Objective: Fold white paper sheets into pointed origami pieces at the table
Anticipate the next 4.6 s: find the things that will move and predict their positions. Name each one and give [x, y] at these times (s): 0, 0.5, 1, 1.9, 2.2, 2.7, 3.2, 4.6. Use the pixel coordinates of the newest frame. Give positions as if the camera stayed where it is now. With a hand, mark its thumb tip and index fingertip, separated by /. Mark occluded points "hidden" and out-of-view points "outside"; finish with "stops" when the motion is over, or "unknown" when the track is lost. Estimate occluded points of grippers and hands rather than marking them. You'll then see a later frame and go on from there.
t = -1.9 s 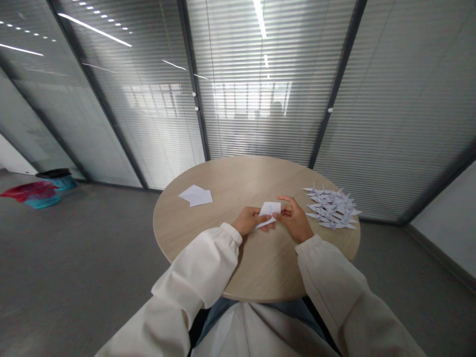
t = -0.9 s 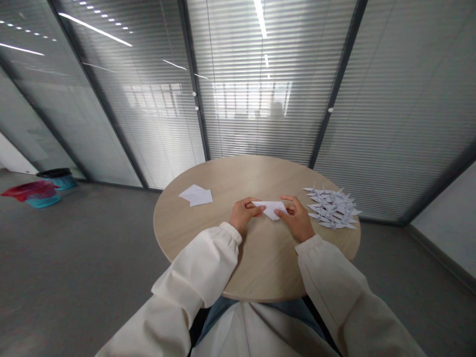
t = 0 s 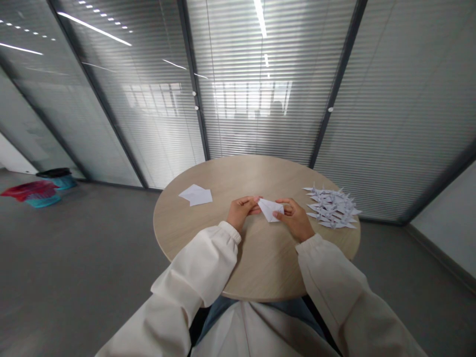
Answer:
left hand: [261, 198]/[262, 199] [264, 202]/[265, 203] [263, 200]/[261, 202] [269, 207]/[265, 211] [271, 209]/[267, 212] [270, 208]/[265, 212] [270, 212]/[265, 216] [271, 212]/[263, 221]
right hand: [273, 214]/[276, 203] [269, 218]/[271, 208] [269, 218]/[271, 211] [269, 218]/[273, 211] [270, 218]/[273, 210] [269, 220]/[273, 211] [267, 222]/[270, 214] [271, 214]/[277, 221]

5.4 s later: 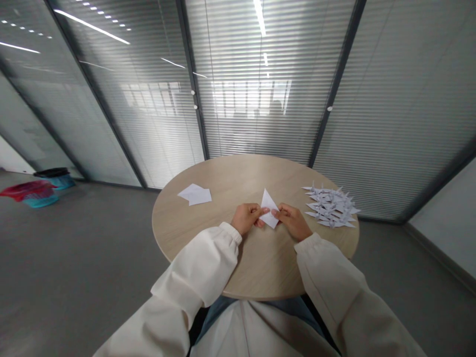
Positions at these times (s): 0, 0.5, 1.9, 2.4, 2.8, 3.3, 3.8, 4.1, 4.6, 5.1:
left hand: [272, 209]/[264, 221] [270, 208]/[260, 224] [267, 207]/[266, 196] [261, 198]/[263, 204] [269, 207]/[267, 209] [271, 210]/[268, 212] [270, 212]/[269, 215] [270, 211]/[268, 214] [265, 202]/[263, 205] [259, 199]/[259, 203]
right hand: [272, 211]/[278, 218] [273, 210]/[278, 217] [276, 206]/[275, 214] [273, 209]/[270, 216] [272, 210]/[270, 212] [275, 208]/[274, 208] [277, 207]/[277, 209] [279, 209]/[277, 207] [274, 213]/[271, 206] [270, 217]/[267, 211]

